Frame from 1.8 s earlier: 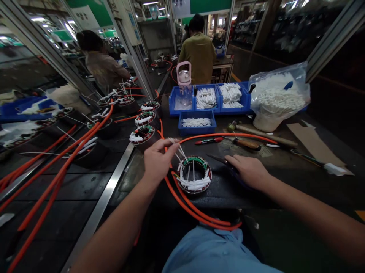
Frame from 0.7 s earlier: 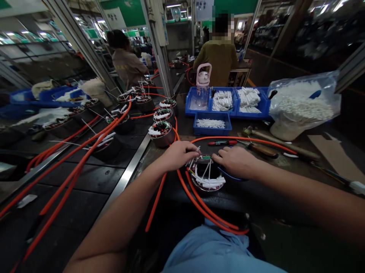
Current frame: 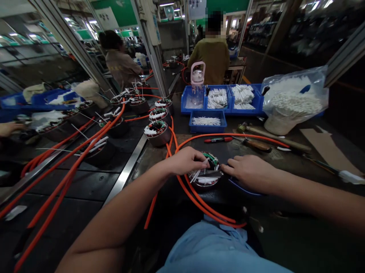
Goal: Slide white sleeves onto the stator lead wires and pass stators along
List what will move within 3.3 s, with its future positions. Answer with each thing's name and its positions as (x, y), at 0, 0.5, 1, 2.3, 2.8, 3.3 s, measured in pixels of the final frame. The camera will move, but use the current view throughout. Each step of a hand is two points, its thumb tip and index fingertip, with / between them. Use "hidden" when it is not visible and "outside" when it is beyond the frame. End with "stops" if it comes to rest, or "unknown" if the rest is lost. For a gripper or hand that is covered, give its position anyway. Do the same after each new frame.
blue-handled pliers: (227, 177) (225, 174) (222, 173) (239, 168) stops
left hand: (208, 169)/(210, 171) (196, 164)/(196, 167) (192, 161)/(192, 163) (218, 184)/(217, 169) (248, 206)/(247, 176) (219, 175)/(215, 165)

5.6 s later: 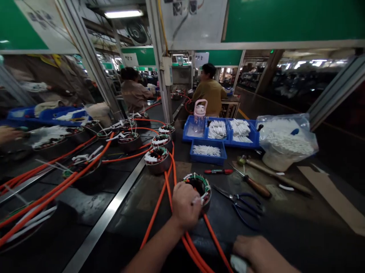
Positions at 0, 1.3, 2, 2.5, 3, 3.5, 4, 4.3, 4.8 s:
red and black marker: (219, 172) (247, 234) (230, 188) (226, 188) (247, 233) (233, 181) (221, 180) stops
red marker cap: (228, 171) (218, 240) (191, 232) (188, 230) (221, 239) (225, 170) stops
wooden-handled mallet: (271, 174) (271, 174) (271, 174) (271, 174) (271, 174) (271, 174) (267, 170) (266, 169) (256, 167)
left hand: (198, 196)/(200, 199) (226, 250)/(216, 233) (189, 234)/(193, 254) (192, 233)/(197, 239) (225, 242)/(218, 229) (219, 212)/(213, 189) (213, 200)/(214, 189) (213, 199)/(214, 190) (215, 209)/(218, 203)

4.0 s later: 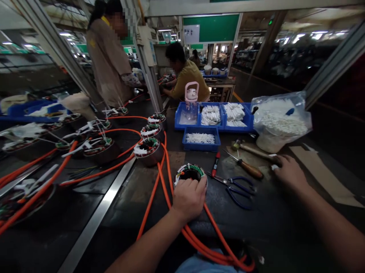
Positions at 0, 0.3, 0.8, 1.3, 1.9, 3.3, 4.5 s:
stator with orange cable: (190, 180) (190, 181) (189, 183) (190, 183) (189, 183) (149, 204) (135, 183)
wooden-handled mallet: (259, 153) (259, 153) (249, 152) (192, 162) (204, 155) (255, 167) (255, 167)
left hand: (205, 188)/(206, 178) (206, 188)/(206, 178) (208, 197)/(211, 190) (206, 196)/(209, 191) (207, 200)/(210, 192) (98, 190)/(141, 198) (128, 185)/(138, 179)
right hand: (276, 166)/(276, 157) (272, 161)/(269, 153) (255, 155)/(251, 146) (190, 160)/(175, 156) (207, 158)/(199, 148) (234, 191)/(224, 178) (215, 174)/(205, 161)

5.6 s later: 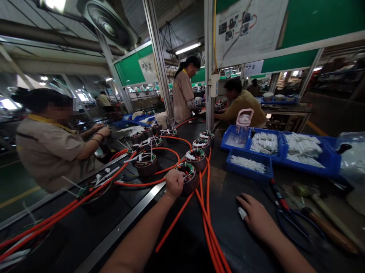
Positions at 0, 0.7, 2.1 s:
left hand: (181, 175)/(186, 177) (171, 164)/(176, 158) (171, 168)/(171, 168)
right hand: (250, 216)/(237, 198) (252, 212)/(239, 199) (251, 208)/(238, 198)

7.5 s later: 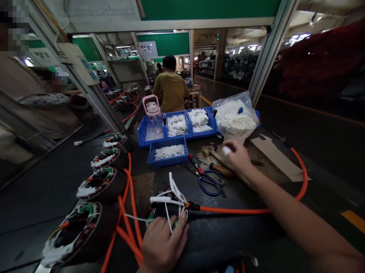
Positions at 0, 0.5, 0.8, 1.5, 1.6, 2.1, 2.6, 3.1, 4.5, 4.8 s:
stator with orange cable: (167, 214) (167, 215) (166, 216) (165, 228) (165, 228) (168, 224) (168, 221) (168, 221) (162, 218) (163, 218)
white sleeve: hidden (234, 129) (242, 124) (218, 259) (222, 267) (220, 262) (186, 245) (191, 253) hidden hidden
left hand: (182, 224)/(186, 215) (183, 227)/(187, 216) (184, 229)/(187, 218) (175, 258)/(168, 233) (150, 269)/(136, 238) (168, 252)/(165, 227) (180, 230)/(192, 222) (190, 238)/(201, 226) (182, 234)/(175, 237) (182, 233)/(175, 236)
right hand: (227, 150)/(221, 146) (235, 132)/(234, 128) (243, 123)/(239, 119) outside outside outside (190, 235)/(191, 226) (192, 236)/(197, 227) (174, 220)/(182, 222) (174, 217)/(181, 219)

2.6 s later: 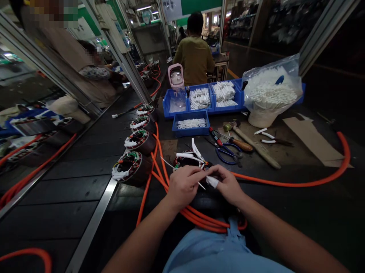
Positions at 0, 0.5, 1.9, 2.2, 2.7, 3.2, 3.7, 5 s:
stator with orange cable: (190, 167) (191, 166) (184, 167) (184, 167) (186, 173) (193, 167) (188, 169) (190, 173)
left hand: (199, 175)/(208, 173) (207, 181)/(216, 176) (199, 181)/(193, 181) (199, 180)/(193, 181) (175, 185)/(182, 171) (219, 186)/(202, 173) (202, 182)/(202, 161) (192, 186)/(188, 168)
right hand: (206, 181)/(207, 176) (207, 181)/(211, 177) (193, 171)/(199, 174) (193, 170)/(198, 172) unknown

